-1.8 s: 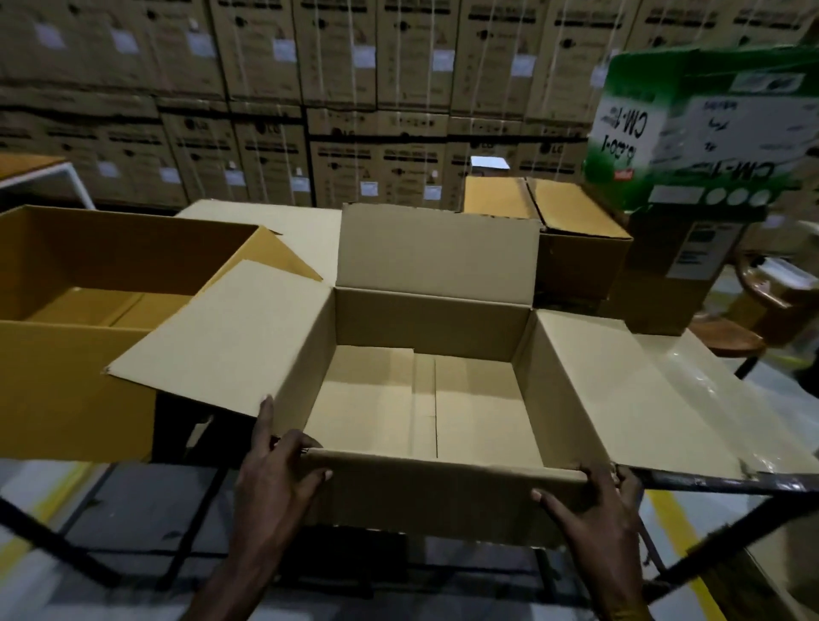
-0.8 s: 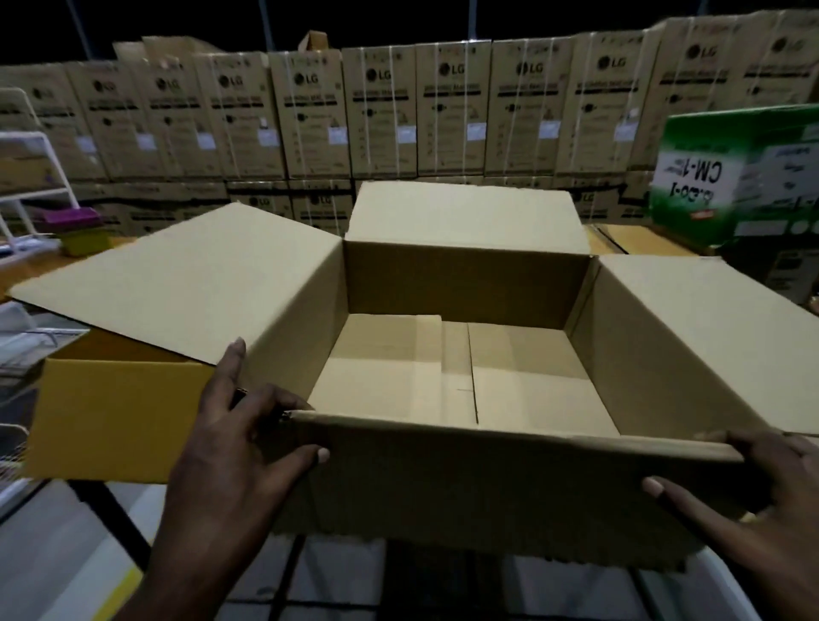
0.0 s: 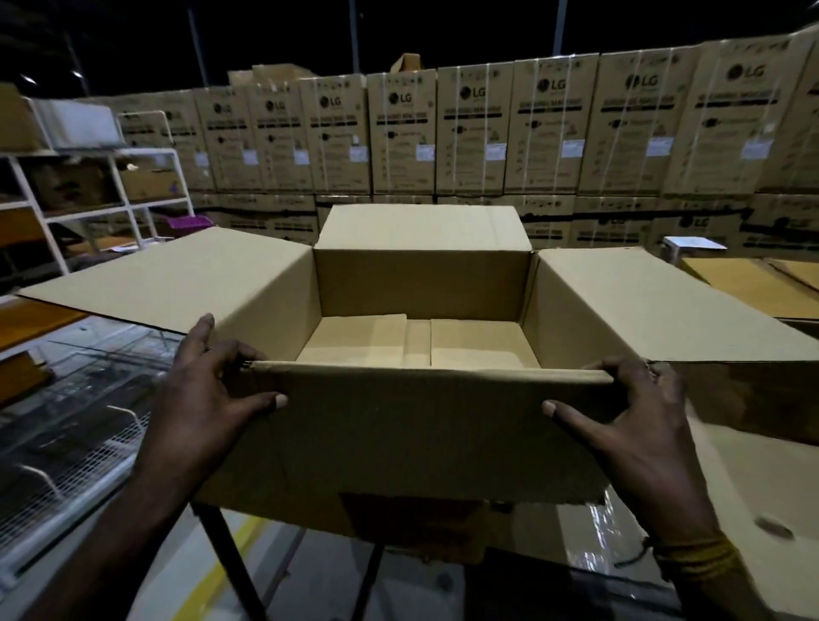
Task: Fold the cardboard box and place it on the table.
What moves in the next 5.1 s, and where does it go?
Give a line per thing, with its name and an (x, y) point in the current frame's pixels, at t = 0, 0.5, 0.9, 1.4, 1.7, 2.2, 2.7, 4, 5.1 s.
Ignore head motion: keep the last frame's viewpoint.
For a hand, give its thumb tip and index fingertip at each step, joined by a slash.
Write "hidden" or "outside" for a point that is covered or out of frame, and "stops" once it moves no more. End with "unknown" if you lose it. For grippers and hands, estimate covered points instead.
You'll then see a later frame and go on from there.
open plain tan cardboard box: (422, 359) (370, 318) (349, 321) (332, 345) (329, 354) (312, 348) (299, 339) (370, 370) (373, 365)
left hand: (280, 396)/(266, 357) (262, 340)/(251, 308) (270, 328)/(264, 301) (270, 334)/(264, 340) (266, 350)/(263, 358) (262, 371)/(278, 370) (258, 355)/(292, 376) (362, 325)/(365, 299) (377, 312)/(385, 277)
right hand: (546, 403)/(584, 363) (453, 338)/(486, 313) (417, 327)/(452, 308) (400, 363)/(428, 354) (399, 374)/(430, 373) (338, 449)/(341, 389) (335, 408)/(329, 384) (400, 357)/(404, 316) (401, 314)/(402, 277)

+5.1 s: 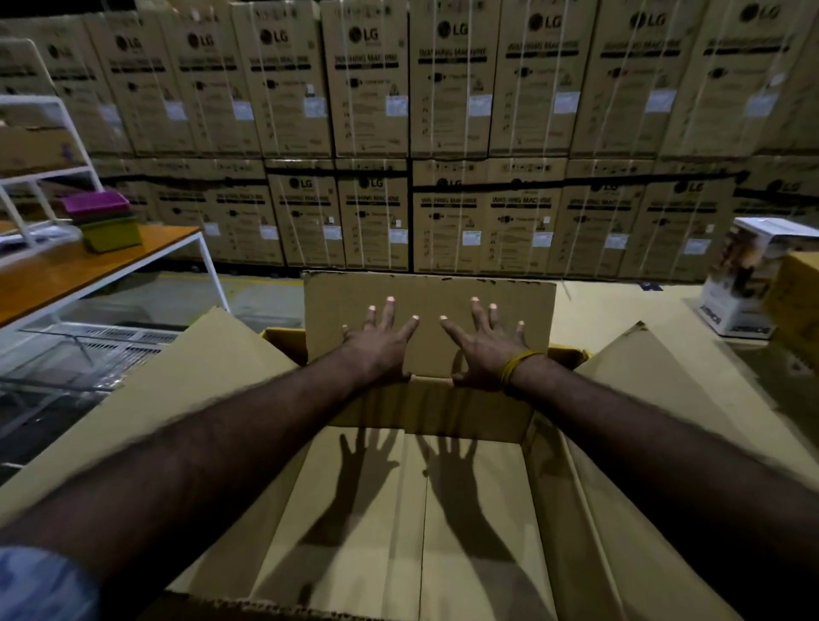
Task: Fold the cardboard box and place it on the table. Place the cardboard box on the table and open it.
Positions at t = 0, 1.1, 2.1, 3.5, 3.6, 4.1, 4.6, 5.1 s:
open plain tan cardboard box: (416, 474) (693, 524) stops
yellow cardboard box with printed tape: (796, 305) (796, 305) (796, 305) outside outside outside outside outside
left hand: (411, 378)/(415, 313) (660, 481)/(636, 370) outside outside outside outside outside outside
right hand: (452, 378)/(444, 314) (710, 511)/(725, 398) outside outside outside outside outside outside

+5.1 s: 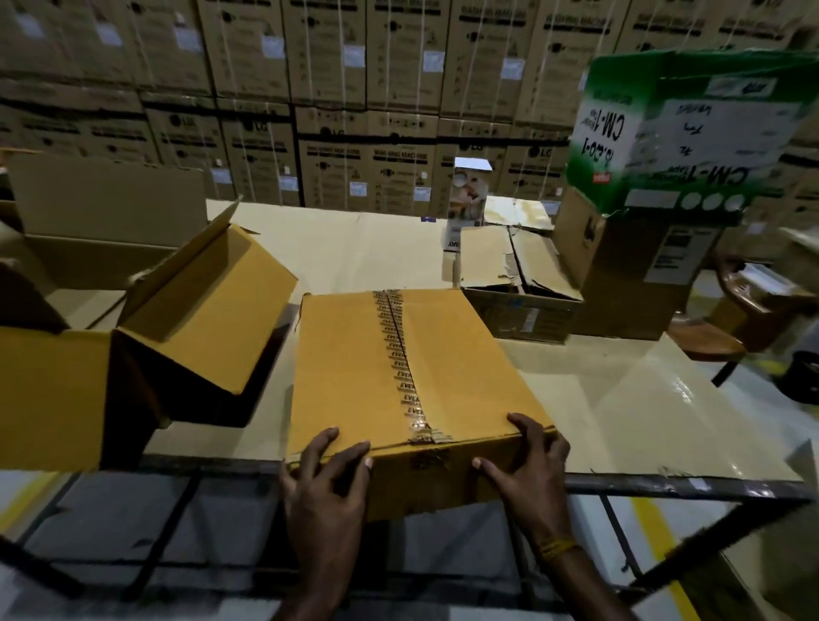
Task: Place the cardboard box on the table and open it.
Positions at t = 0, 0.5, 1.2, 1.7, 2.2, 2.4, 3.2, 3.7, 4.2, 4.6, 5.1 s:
yellow cardboard box with printed tape: (409, 397) (496, 424) (473, 401) (463, 381) (473, 381) (469, 376) (464, 359) (470, 360) (473, 361) (495, 367) (493, 414)
left hand: (377, 469)/(378, 450) (556, 584)/(550, 542) (495, 460)/(489, 440) (450, 401)/(445, 378) (448, 356)/(434, 319) (442, 329)/(426, 313) (437, 307)/(420, 287) (457, 348)/(442, 317) (459, 347)/(456, 311) (460, 384)/(469, 369) (484, 561)/(474, 480)
right hand: (477, 467)/(510, 416) (525, 595)/(547, 490) (577, 515)/(572, 465) (539, 415)/(547, 393) (504, 365)/(521, 335) (508, 342)/(524, 321) (498, 325)/(519, 294) (491, 372)/(489, 329) (510, 371)/(525, 320) (568, 402)/(565, 376) (563, 559)/(548, 514)

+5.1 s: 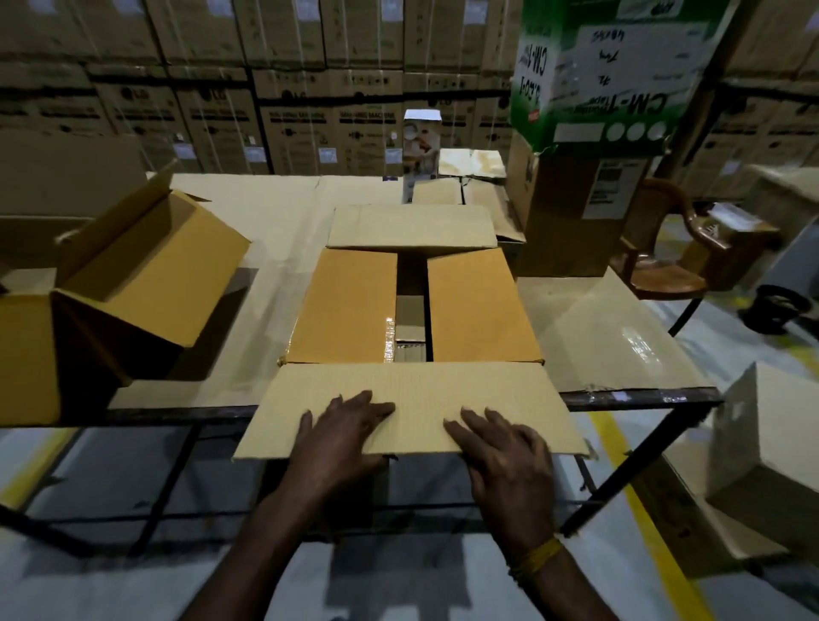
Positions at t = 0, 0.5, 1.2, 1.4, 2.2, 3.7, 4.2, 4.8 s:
yellow cardboard box with printed tape: (412, 339) (411, 339) (401, 325) (404, 328) (419, 310) (421, 305) (410, 308) (398, 320)
left hand: (395, 457)/(392, 395) (396, 437)/(384, 365) (390, 340)/(400, 330) (403, 345)/(408, 319) (501, 321)/(538, 276) (379, 345)/(361, 304) (324, 357)/(298, 324) (324, 355)/(312, 352)
right hand: (468, 452)/(452, 415) (444, 482)/(433, 406) (422, 348)/(439, 323) (432, 351)/(452, 313) (521, 358)/(559, 306) (390, 317)/(365, 267) (301, 322)/(291, 265) (347, 345)/(345, 309)

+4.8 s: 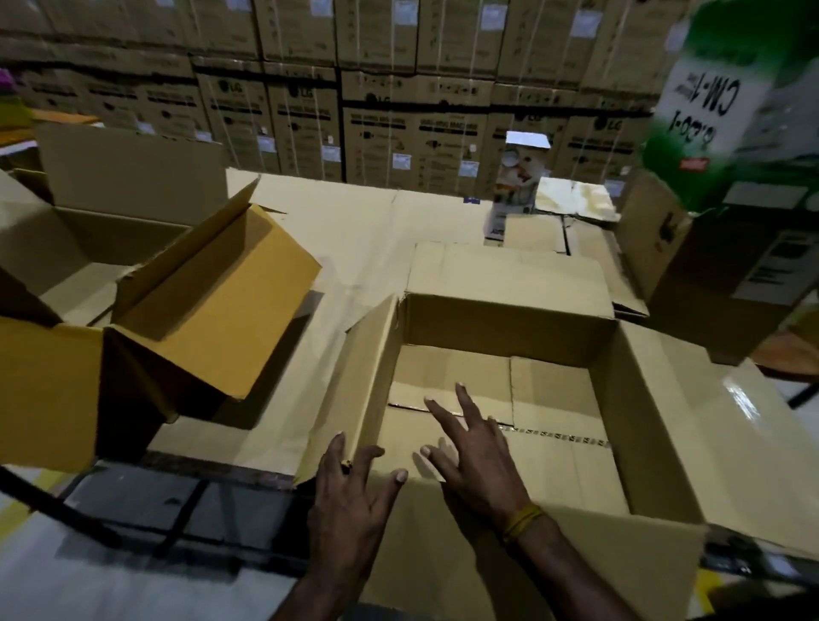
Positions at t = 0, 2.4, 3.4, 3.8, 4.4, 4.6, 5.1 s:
yellow cardboard box with printed tape: (499, 429) hidden outside outside outside outside outside

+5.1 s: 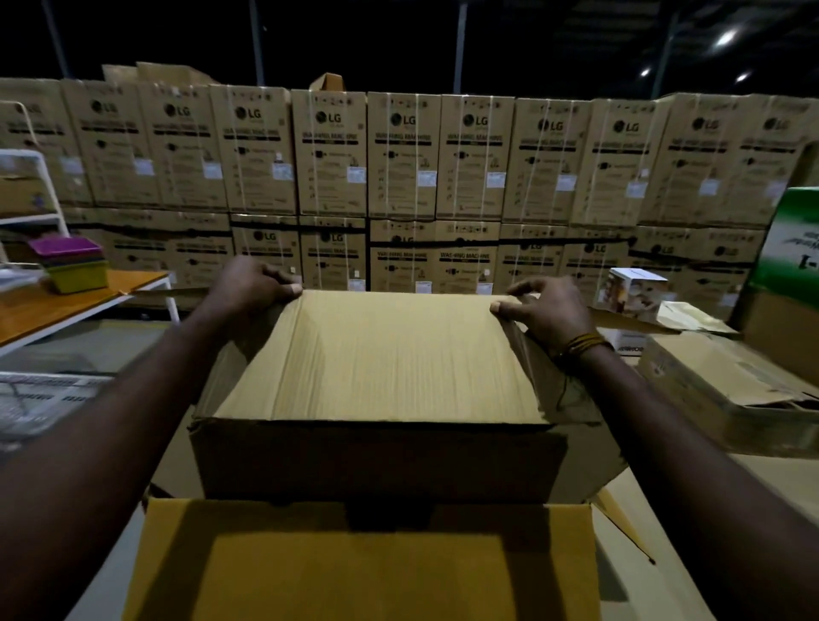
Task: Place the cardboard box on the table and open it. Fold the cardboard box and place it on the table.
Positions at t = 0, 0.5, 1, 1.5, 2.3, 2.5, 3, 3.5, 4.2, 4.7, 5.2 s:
yellow cardboard box with printed tape: (397, 359) (402, 395) (397, 396) (364, 403) (368, 422) (387, 419) (357, 389) (357, 389) (357, 389) hidden hidden
left hand: (298, 292)/(302, 290) (288, 388)/(288, 394) (339, 458)/(352, 431) (347, 451)/(342, 437) (377, 491)/(373, 441) (425, 476)/(418, 427) (698, 504)/(667, 428) outside/(799, 472) (803, 472)/(789, 426) (798, 430)/(786, 393) (789, 420)/(758, 398)
right hand: (488, 316)/(508, 300) (491, 405)/(505, 387) (479, 510)/(439, 435) (419, 443)/(416, 416) (410, 487)/(427, 433) (455, 482)/(461, 418) (719, 533)/(725, 468) outside outside outside outside

